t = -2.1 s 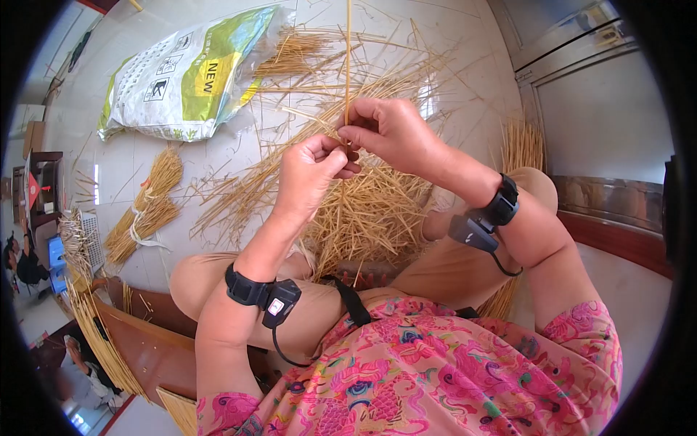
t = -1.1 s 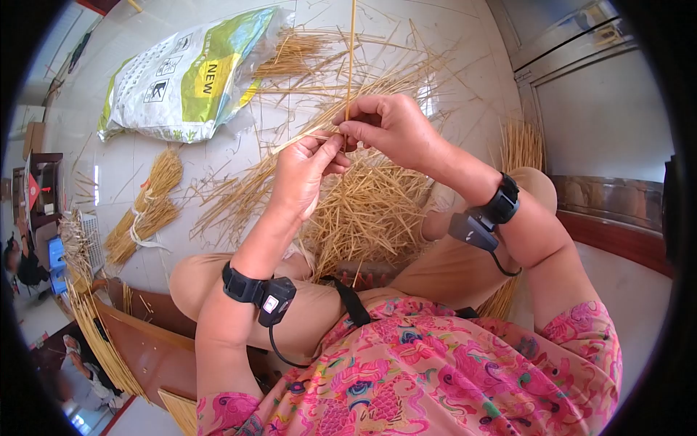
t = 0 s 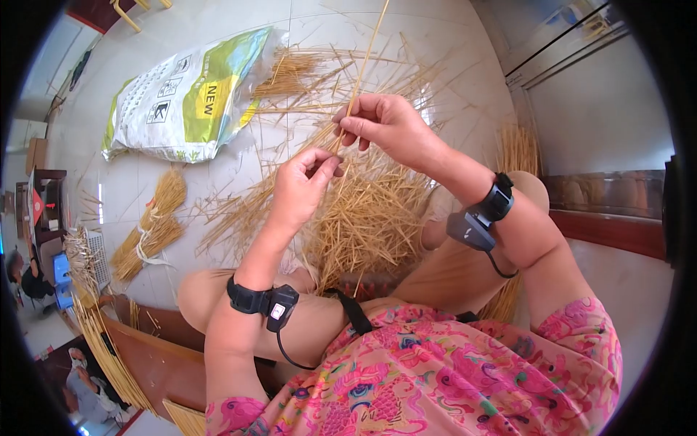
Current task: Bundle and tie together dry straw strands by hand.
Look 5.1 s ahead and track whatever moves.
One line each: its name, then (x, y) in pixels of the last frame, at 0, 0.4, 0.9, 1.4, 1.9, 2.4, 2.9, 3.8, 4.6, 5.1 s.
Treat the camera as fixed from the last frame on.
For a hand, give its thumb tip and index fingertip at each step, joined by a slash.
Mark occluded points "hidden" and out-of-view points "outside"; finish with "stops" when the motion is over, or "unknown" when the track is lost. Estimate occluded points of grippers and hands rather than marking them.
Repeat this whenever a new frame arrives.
long golden straw stalk: (363, 68) (429, 29) (397, 53) (384, 77) (383, 76) (384, 76) (381, 75) (388, 78) stops
left hand: (335, 161)/(339, 159) (292, 152)/(283, 135) (310, 150)/(310, 146) (315, 149)/(313, 147) (318, 151)/(314, 148) (317, 153)/(314, 150) (318, 155)/(315, 153) (324, 156)/(322, 157) stops
right hand: (345, 119)/(341, 124) (401, 47)/(386, 49) (368, 84)/(354, 86) (349, 116)/(335, 119) (354, 111)/(344, 116) (360, 107)/(354, 114) (356, 108)/(346, 111) (352, 116)/(342, 113) (345, 136)/(340, 141) (346, 135)/(342, 139)

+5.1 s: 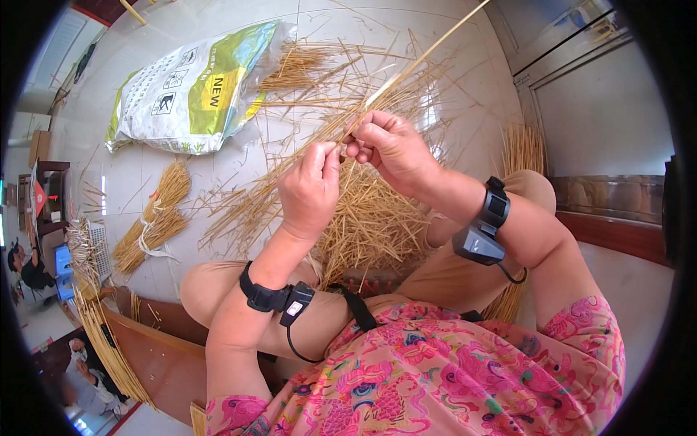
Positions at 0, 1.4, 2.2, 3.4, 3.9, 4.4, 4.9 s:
long golden straw stalk: (403, 75) (386, 72) (391, 77) (388, 71) (412, 71) (398, 77) (397, 80)
left hand: (335, 152)/(332, 151) (330, 147)/(329, 149) (339, 157)/(338, 157) (333, 143)/(333, 139) (298, 128)/(304, 133) (338, 147)/(330, 130) (324, 140)/(320, 141)
right hand: (357, 128)/(352, 132) (342, 133)/(346, 137) (349, 142)/(349, 144) (345, 123)/(343, 121) (350, 109)/(351, 116) (344, 117)/(353, 125) (344, 124)/(348, 129)

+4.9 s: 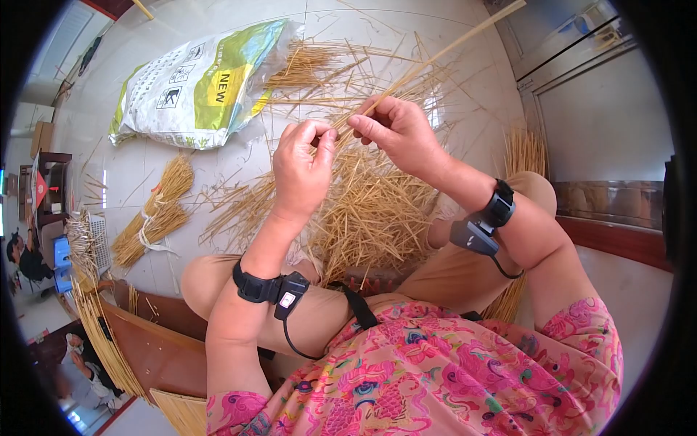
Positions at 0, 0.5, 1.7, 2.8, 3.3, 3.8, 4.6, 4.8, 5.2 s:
long golden straw stalk: (405, 78) (405, 75) (456, 36) (378, 79) (396, 66) (375, 79) (369, 81) stops
left hand: (332, 135)/(329, 135) (336, 133)/(335, 132) (322, 143)/(309, 129) (350, 154)/(351, 153) (339, 144)/(338, 140) (355, 154)/(359, 154) (356, 159)/(358, 158) stops
right hand: (353, 119)/(355, 124) (354, 118)/(352, 121) (517, 8)/(509, 17) (367, 96)/(369, 113) (386, 69)/(385, 89) (363, 96)/(373, 113) (359, 100)/(369, 115) (357, 106)/(368, 117) (357, 108)/(364, 118)

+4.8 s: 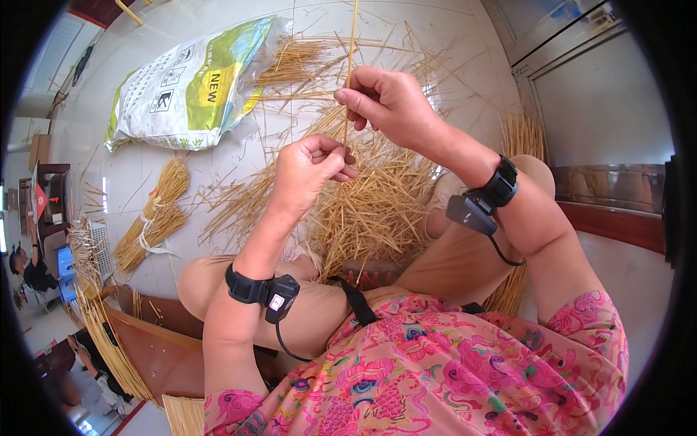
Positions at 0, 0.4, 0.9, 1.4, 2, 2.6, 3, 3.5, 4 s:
long golden straw stalk: (350, 70) (349, 70) (367, 58) (358, 64) (347, 68) (370, 52) (358, 64) (350, 69) (480, 25)
left hand: (344, 150)/(346, 149) (341, 151)/(345, 150) (330, 146)/(334, 147) (338, 142)/(342, 140) (337, 146)/(339, 146) (321, 141)/(321, 146) (337, 142)/(340, 141) (337, 147)/(341, 147) (301, 121)/(303, 122)
right hand: (338, 95)/(351, 106) (339, 97)/(348, 107) (360, 59)/(361, 79) (349, 84)/(348, 94) (338, 110)/(347, 111) (362, 64)/(356, 77) (350, 80)/(349, 93) (343, 96)/(344, 105) (589, 14)/(574, 6)

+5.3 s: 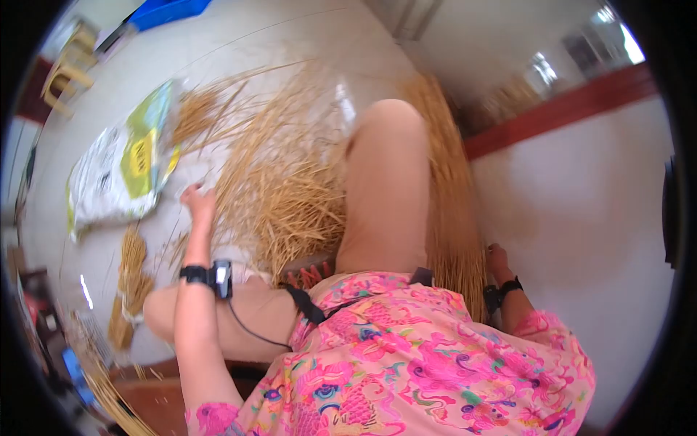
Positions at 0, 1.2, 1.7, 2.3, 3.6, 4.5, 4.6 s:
long pale straw stalk with sheath: hidden hidden hidden (216, 155) (230, 128) (187, 138) (184, 136)
left hand: (211, 191)/(198, 183) (210, 226)/(205, 223) (202, 218)/(200, 213) (183, 213)/(182, 214) (229, 174)/(242, 176) (193, 150)/(199, 147) (192, 150)/(198, 145)
right hand: (489, 250)/(489, 248) (215, 142)/(217, 142) (216, 142)/(217, 139) (210, 141)/(213, 137) (225, 105)/(227, 120) (214, 182)/(227, 182) (214, 182)/(226, 182)

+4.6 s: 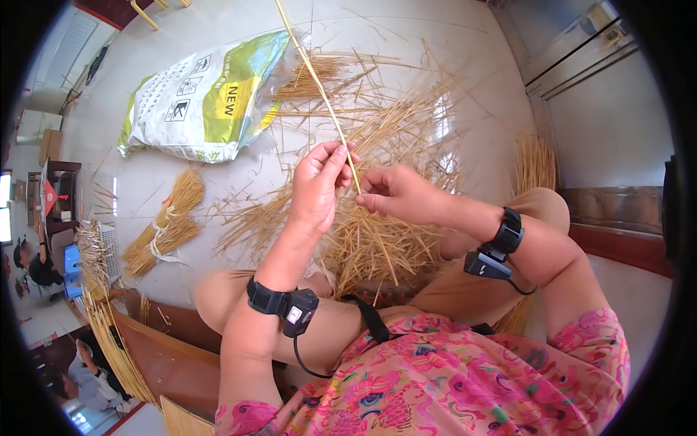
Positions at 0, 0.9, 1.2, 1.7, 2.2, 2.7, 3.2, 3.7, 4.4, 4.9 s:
long pale straw stalk with sheath: (337, 125) (319, 99) (310, 91) (305, 93) (311, 93) (303, 93) (295, 87) (280, 80) (230, 112) (227, 121)
left hand: (344, 149)/(351, 145) (351, 159)/(354, 152) (349, 163)/(351, 162) (354, 166)/(352, 164) (357, 168)/(359, 166) (357, 172)/(358, 169) (356, 171)/(359, 167) (354, 166)/(355, 164) (354, 164)/(355, 160) (354, 163)/(356, 157)
right hand: (358, 199)/(371, 203) (360, 183)/(368, 185) (365, 181)/(372, 175) (367, 183)/(372, 178) (366, 182)/(373, 182) (366, 186)/(367, 180) (366, 184)/(366, 178) (367, 174)/(366, 171) (367, 169)/(367, 164) (369, 168)/(370, 161)

